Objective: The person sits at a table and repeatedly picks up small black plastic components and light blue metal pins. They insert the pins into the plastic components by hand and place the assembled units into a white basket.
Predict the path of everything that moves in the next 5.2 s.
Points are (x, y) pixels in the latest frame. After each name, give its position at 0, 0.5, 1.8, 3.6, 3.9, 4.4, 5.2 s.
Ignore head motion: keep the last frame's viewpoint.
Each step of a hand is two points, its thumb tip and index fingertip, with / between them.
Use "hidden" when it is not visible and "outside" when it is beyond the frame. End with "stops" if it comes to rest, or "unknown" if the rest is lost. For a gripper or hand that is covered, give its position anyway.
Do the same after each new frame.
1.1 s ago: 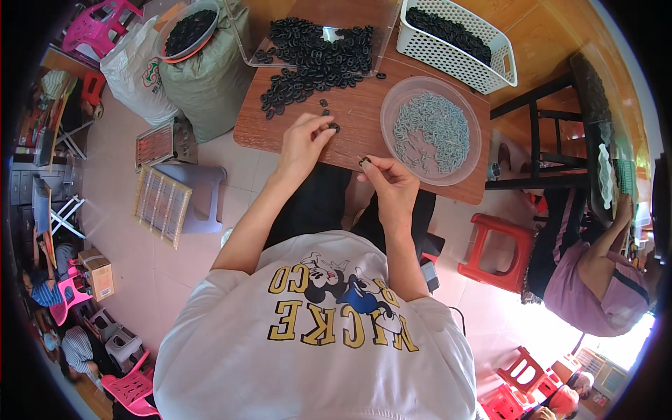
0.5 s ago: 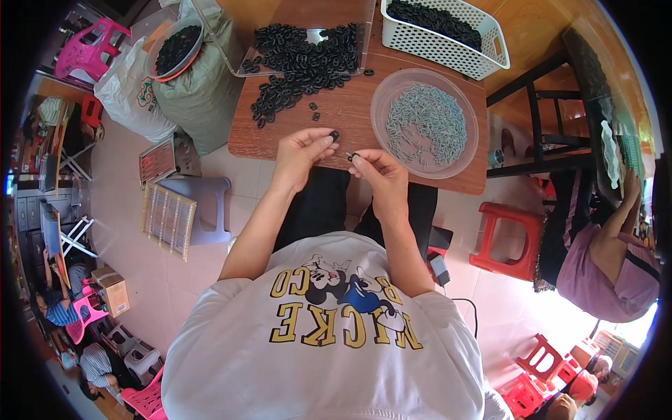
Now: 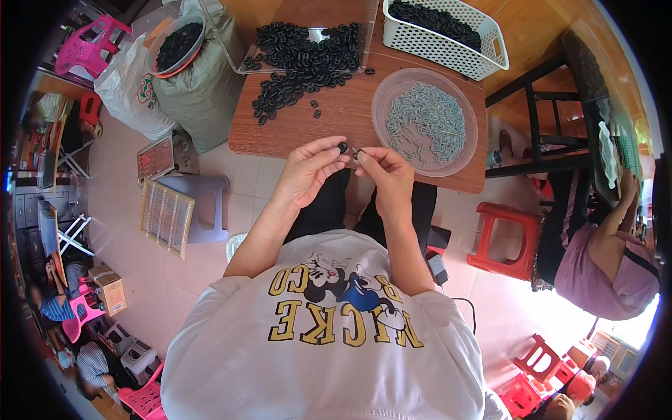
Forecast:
black oval plastic shell: (342, 147) (340, 150) (348, 157) (348, 161) (349, 163) (351, 158) hidden
left hand: (335, 150)/(341, 140) (333, 151)/(338, 136) (344, 164)/(345, 150) (341, 174)/(344, 157) (340, 172)/(345, 157) (340, 168)/(343, 146) (303, 165)/(310, 156)
right hand: (363, 156)/(362, 152) (359, 160)/(358, 153) (354, 165)/(355, 161) (350, 171)/(350, 153) (352, 172)/(352, 157) (354, 165)/(353, 152) (324, 117)/(320, 111)

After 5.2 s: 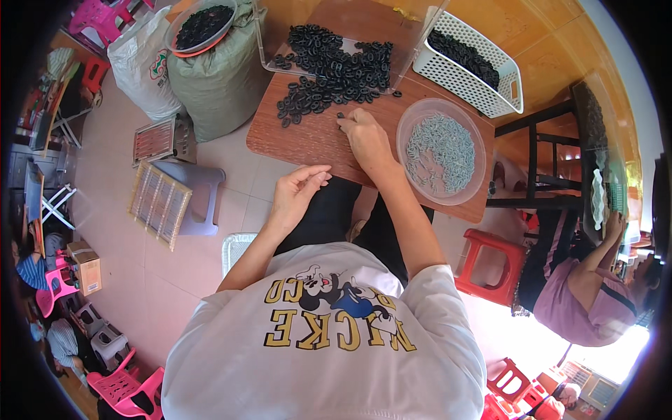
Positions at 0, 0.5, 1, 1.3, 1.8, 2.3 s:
small black plastic insert: (342, 127) (350, 148) (358, 172) (364, 187) (382, 177) (374, 185)
left hand: (322, 175)/(329, 168) (321, 149)/(326, 141) (360, 126)/(359, 119) (363, 123)/(363, 119) (367, 164)/(374, 160) (362, 174)/(365, 166)
right hand: (347, 130)/(343, 123) (344, 137)/(343, 132) (350, 198)/(352, 191) (366, 189)/(363, 183) (384, 180)/(381, 174) (378, 186)/(376, 177)

